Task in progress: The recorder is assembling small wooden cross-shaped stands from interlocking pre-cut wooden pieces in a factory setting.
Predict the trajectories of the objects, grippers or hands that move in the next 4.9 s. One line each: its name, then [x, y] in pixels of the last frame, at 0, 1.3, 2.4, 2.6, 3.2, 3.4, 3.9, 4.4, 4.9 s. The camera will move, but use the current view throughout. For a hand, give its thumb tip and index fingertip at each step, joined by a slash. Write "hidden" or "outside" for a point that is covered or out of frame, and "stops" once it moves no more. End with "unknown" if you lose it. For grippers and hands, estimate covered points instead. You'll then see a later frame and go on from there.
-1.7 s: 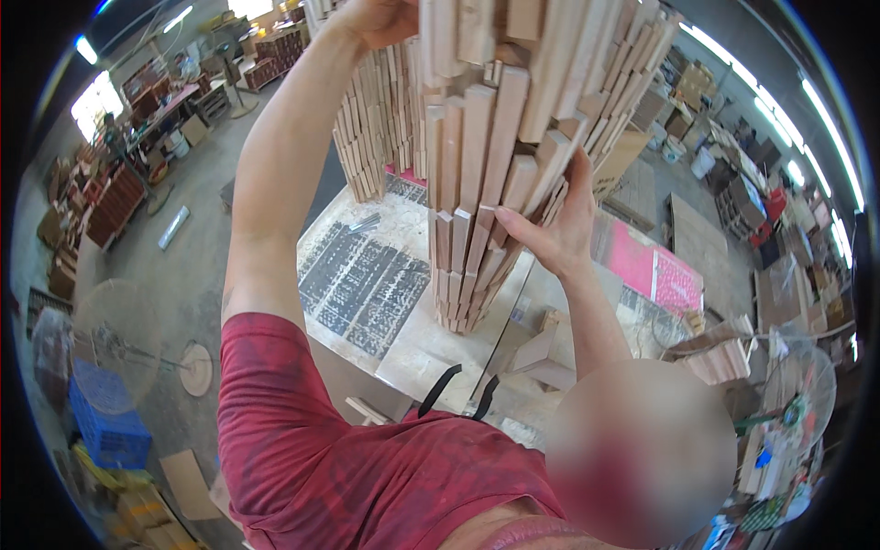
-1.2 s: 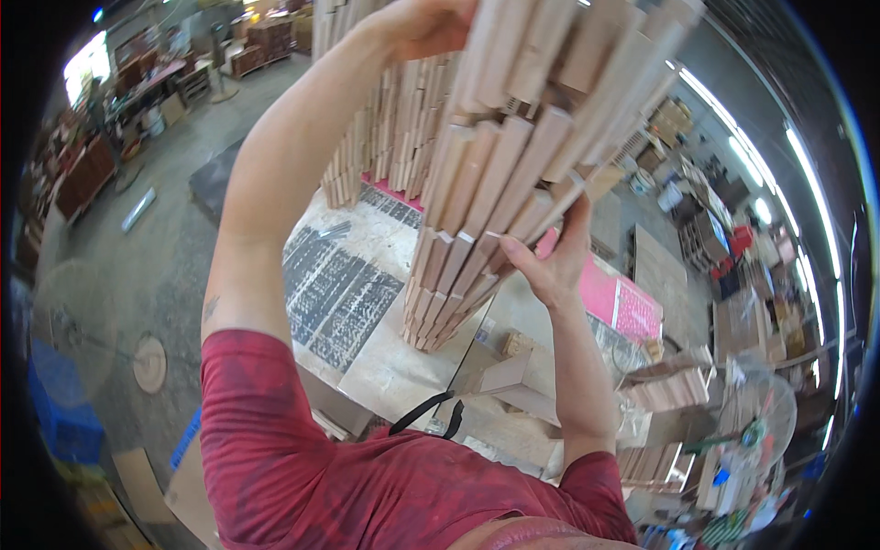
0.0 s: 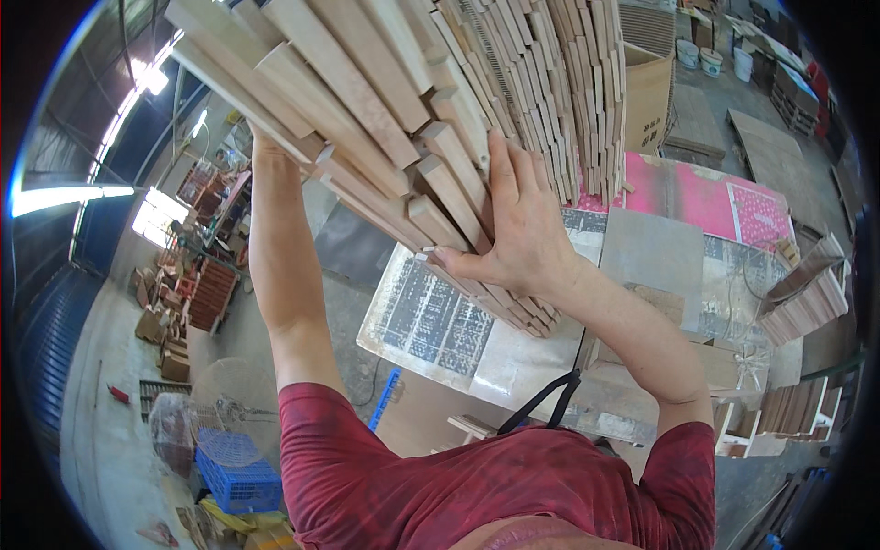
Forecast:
tall stack of wooden cross stands: [413, 172] [464, 173] [456, 198] [438, 197] [432, 179] [438, 189] [469, 178] stops
left hand: [295, 73]/[327, 55] [350, 65]/[391, 55] [295, 91]/[349, 56] [250, 111]/[316, 48] [257, 89]/[318, 46] [270, 94]/[335, 61] [328, 105]/[405, 81] [336, 112]/[396, 90] [347, 107]/[400, 82]
right hand: [450, 250]/[501, 135] [507, 228]/[530, 127] [485, 225]/[528, 113] [477, 231]/[521, 117] [463, 234]/[521, 120] [465, 237]/[515, 122] [500, 221]/[527, 119] stops

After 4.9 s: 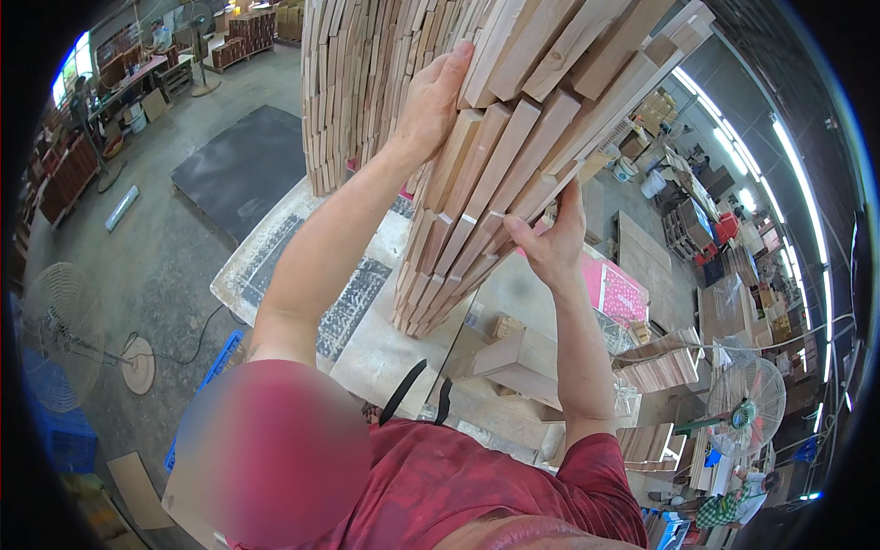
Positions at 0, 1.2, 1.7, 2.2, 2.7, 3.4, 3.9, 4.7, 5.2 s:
tall stack of wooden cross stands: [502, 172] [510, 172] [506, 171] [505, 164] [503, 172] [487, 169] [479, 154] [478, 157] [505, 186]
left hand: [453, 43]/[485, 60] [491, 87]/[503, 70] [491, 97]/[498, 69] [493, 31]/[491, 25] [498, 29]/[502, 33] [539, 12]/outside outside [451, 4]/outside [491, 27]/outside
right hand: [504, 217]/[561, 160] [544, 231]/[577, 191] [543, 234]/[574, 193] [525, 228]/[568, 175] [518, 226]/[566, 170] [463, 222]/[554, 151] [450, 221]/[542, 147] [476, 217]/[561, 142] [542, 63]/[609, 40]

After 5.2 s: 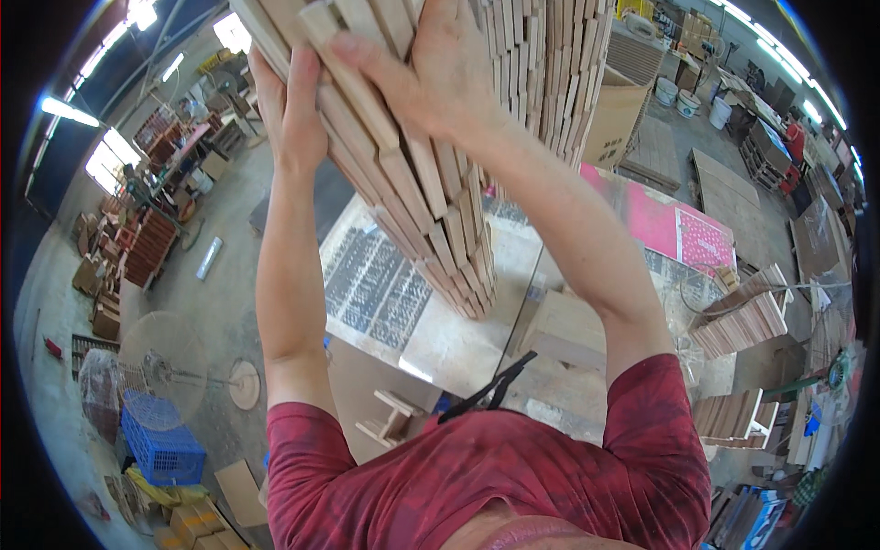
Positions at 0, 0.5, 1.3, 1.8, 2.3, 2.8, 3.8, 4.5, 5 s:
tall stack of wooden cross stands: [406, 151] [423, 208] [434, 224] [434, 229] [442, 195] [524, 161] [390, 92] [388, 110] [384, 119]
right hand: [341, 43]/outside [376, 64]/outside [436, 129]/[458, 87] [430, 207]/[468, 125] [477, 207]/[495, 159] [513, 223]/[534, 196] [379, 74]/[403, 62] [378, 72]/[400, 60] [375, 73]/[397, 57]

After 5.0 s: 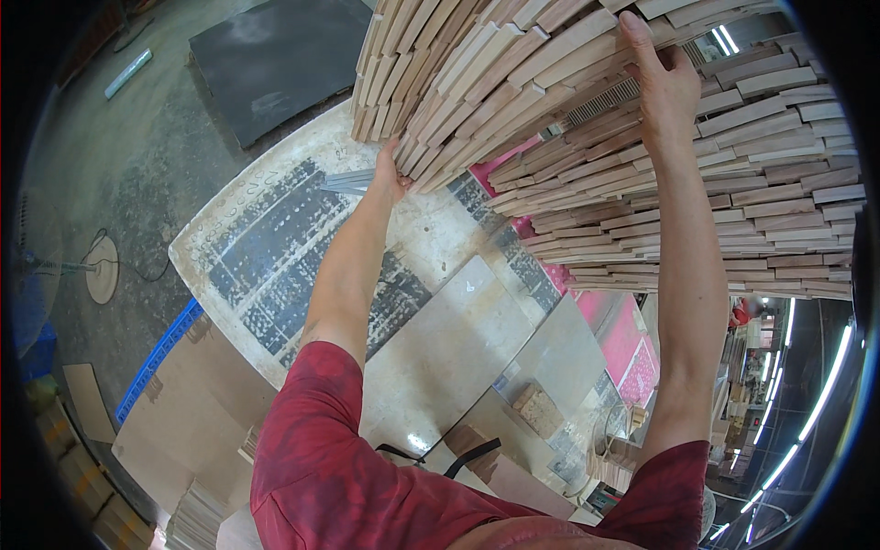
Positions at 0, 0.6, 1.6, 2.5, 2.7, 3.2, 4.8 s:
tall stack of wooden cross stands: [516, 69] [520, 64] [507, 82] [557, 211] [557, 211] hidden hidden
H-shaped wooden piece: hidden hidden hidden hidden hidden [542, 536] [480, 549]
left hand: [398, 136]/[411, 150] [399, 142]/[412, 154] [396, 133]/[410, 155] [580, 545]/[600, 528] outside/[564, 528] outside/[498, 549] [349, 426]/[355, 407]
right hand: [625, 25]/[641, 30] [609, 28]/[636, 38] [608, 10]/[648, 36] outside [642, 533]/[654, 520] [587, 546]/[591, 537] [459, 546]/[457, 536]

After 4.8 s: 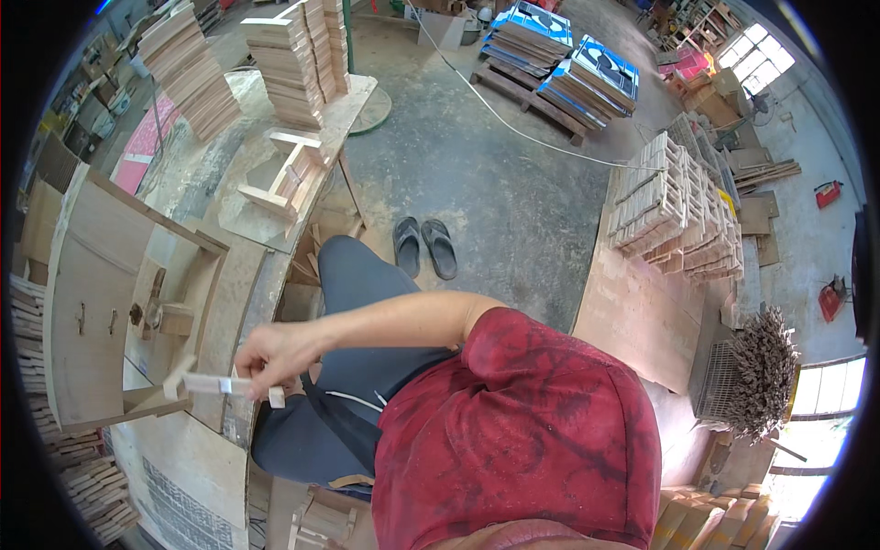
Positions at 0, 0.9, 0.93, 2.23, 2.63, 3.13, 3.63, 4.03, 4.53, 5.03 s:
H-shaped wooden piece: [217, 385] [236, 386] [236, 385] [178, 349] [173, 322] [177, 324] [174, 329] [177, 326] [174, 320] [178, 339]
H-shaped wooden piece: hidden [212, 419] [212, 416] [159, 360] [152, 358] [153, 349] [153, 348] [156, 346] [155, 345] [162, 356]
left hand: [260, 497]/[240, 498] [259, 418]/[249, 412] [257, 414]/[249, 409] [171, 383]/[179, 367] [165, 352]/[160, 354] [159, 353]/[160, 356] [157, 360]/[155, 361] [158, 355]/[159, 358] [162, 348]/[164, 358] [178, 366]/[171, 364]
right hand: [252, 399]/[257, 391] [255, 369]/[261, 374] [256, 368]/[262, 373] [187, 327]/[198, 343] [164, 294]/[174, 320] [253, 329]/[265, 323] [325, 293]/[338, 298] [321, 304]/[335, 306] [310, 310]/[326, 306] [276, 317]/[283, 320]

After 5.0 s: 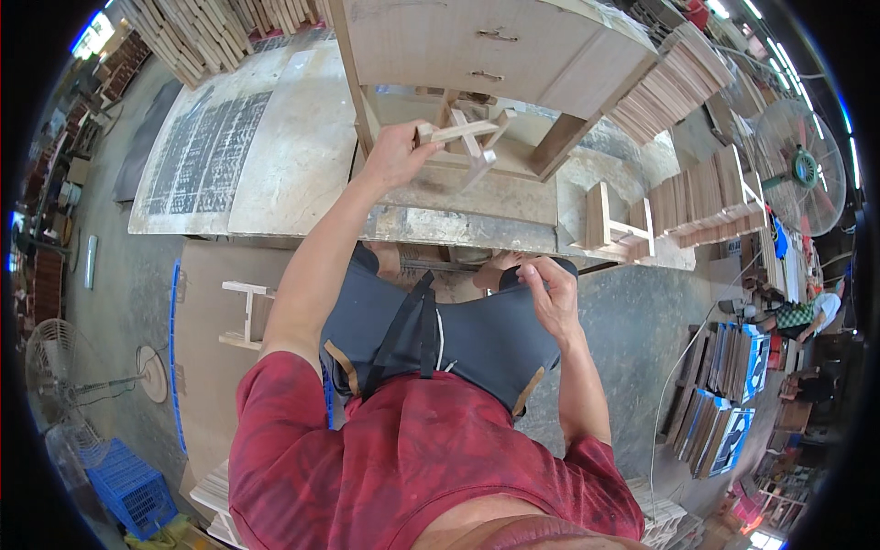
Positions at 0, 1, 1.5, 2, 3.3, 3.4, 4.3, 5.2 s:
H-shaped wooden piece: [469, 143] [282, 174] [277, 192] [290, 178] stops
H-shaped wooden piece: [461, 132] [278, 174] [271, 181] [289, 176] stops
H-shaped wooden piece: [626, 228] [626, 228] [626, 228] [606, 219] [441, 250] [430, 247] [454, 252] [440, 217]
H-shaped wooden piece: [249, 315] [249, 315] hidden hidden [249, 324] [253, 308] [463, 269] [447, 219]
left hand: [441, 146]/[435, 133] [255, 226]/[260, 225] [278, 213]/[265, 206] [358, 313]/[352, 283] [264, 338]/[246, 336] [263, 323]/[251, 323] [440, 287]/[437, 274] [431, 227]/[426, 238]
right hand: [531, 266]/[525, 270] [318, 169]/[329, 163] [426, 235]/[428, 213] [629, 230]/[630, 225] [444, 271]/[445, 267] [440, 263]/[440, 270] [477, 278]/[464, 274] [459, 238]/[456, 250]

